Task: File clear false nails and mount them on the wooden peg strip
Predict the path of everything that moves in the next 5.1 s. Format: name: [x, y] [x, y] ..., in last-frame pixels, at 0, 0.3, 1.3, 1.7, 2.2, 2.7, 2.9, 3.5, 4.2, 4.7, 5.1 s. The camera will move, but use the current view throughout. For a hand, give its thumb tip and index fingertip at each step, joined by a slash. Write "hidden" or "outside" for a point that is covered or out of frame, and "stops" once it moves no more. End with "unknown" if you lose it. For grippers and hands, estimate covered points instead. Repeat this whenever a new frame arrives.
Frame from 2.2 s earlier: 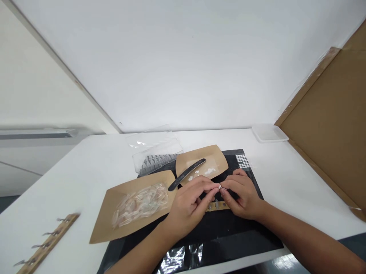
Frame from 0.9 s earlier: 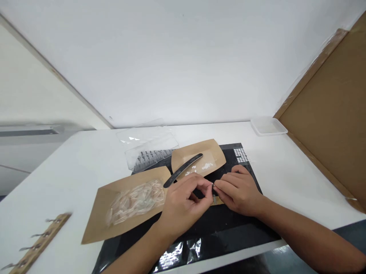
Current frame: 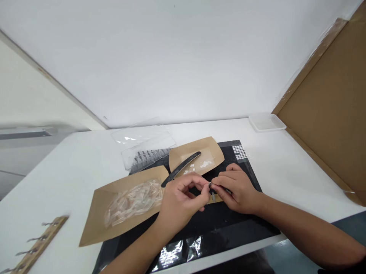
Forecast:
left hand: [210, 187]/[210, 190] [212, 187]/[211, 190] [211, 189]/[211, 188] [210, 188]/[211, 187] [209, 186]/[208, 187] [210, 184]/[211, 182] [209, 184]/[211, 184] [209, 185]/[212, 186] [208, 185]/[210, 188] [209, 184]/[211, 186] [211, 186]/[215, 185]
right hand: [214, 186]/[212, 189] [215, 187]/[212, 190] [217, 183]/[215, 186] [212, 190]/[212, 189] [211, 194]/[209, 183] [214, 183]/[213, 184] stops

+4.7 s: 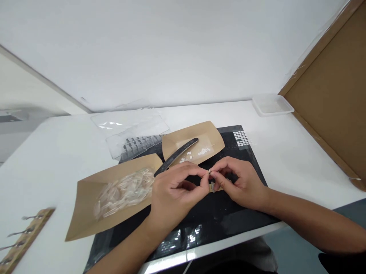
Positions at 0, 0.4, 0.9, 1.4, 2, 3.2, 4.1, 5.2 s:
small metal nail-holder peg: [210, 174] [212, 172] [212, 170] [212, 170] [216, 170] [219, 174] [219, 175] [218, 177]

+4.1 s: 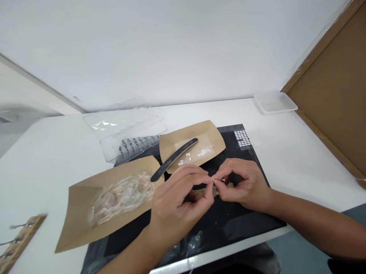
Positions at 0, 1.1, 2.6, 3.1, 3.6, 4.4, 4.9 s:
small metal nail-holder peg: [220, 180] [219, 182] [221, 181] [214, 173] [215, 171] stops
left hand: [212, 184]/[215, 185] [211, 183]/[213, 186] [211, 184]/[213, 187] [207, 182]/[208, 184] [201, 178]/[198, 167] [204, 174]/[206, 170] [212, 180]/[215, 174]
right hand: [215, 184]/[216, 186] [215, 186]/[214, 187] [219, 186]/[219, 187] [214, 177]/[214, 173] [220, 170]/[211, 169] [215, 174]/[215, 176] [214, 175]/[214, 175]

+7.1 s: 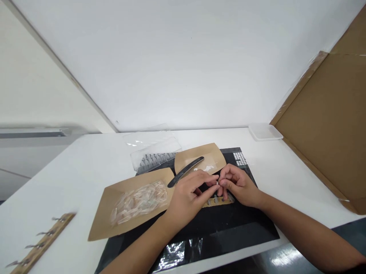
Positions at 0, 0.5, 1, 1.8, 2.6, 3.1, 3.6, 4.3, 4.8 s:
small metal nail-holder peg: [218, 183] [220, 181] [217, 181] [216, 175] [215, 171] [244, 149] [279, 177] [224, 201] [222, 200]
left hand: [217, 186]/[220, 180] [218, 186]/[222, 184] [216, 181]/[216, 182] [211, 179]/[214, 179] [204, 173]/[209, 167] [203, 172]/[205, 173] [209, 177]/[211, 178] [214, 188]/[216, 187] [214, 186]/[216, 184]
right hand: [220, 182]/[222, 181] [221, 180]/[223, 180] [220, 183]/[221, 179] [220, 177]/[216, 173] [222, 174]/[221, 167] [246, 151]/[248, 144] [279, 180]/[281, 173] [219, 203]/[223, 202] [226, 201]/[224, 198]

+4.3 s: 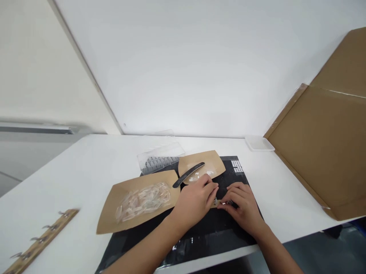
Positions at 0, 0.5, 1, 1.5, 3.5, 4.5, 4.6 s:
left hand: [216, 189]/[216, 189] [215, 187]/[217, 187] [207, 176]/[209, 176] [201, 170]/[201, 173] [174, 171]/[190, 151] [182, 171]/[186, 151] [182, 172]/[185, 151]
right hand: [219, 204]/[222, 204] [225, 203]/[223, 200] [227, 202]/[224, 196] [231, 201]/[230, 191] [197, 175]/[199, 175] [197, 173]/[198, 175] [198, 172]/[198, 173]

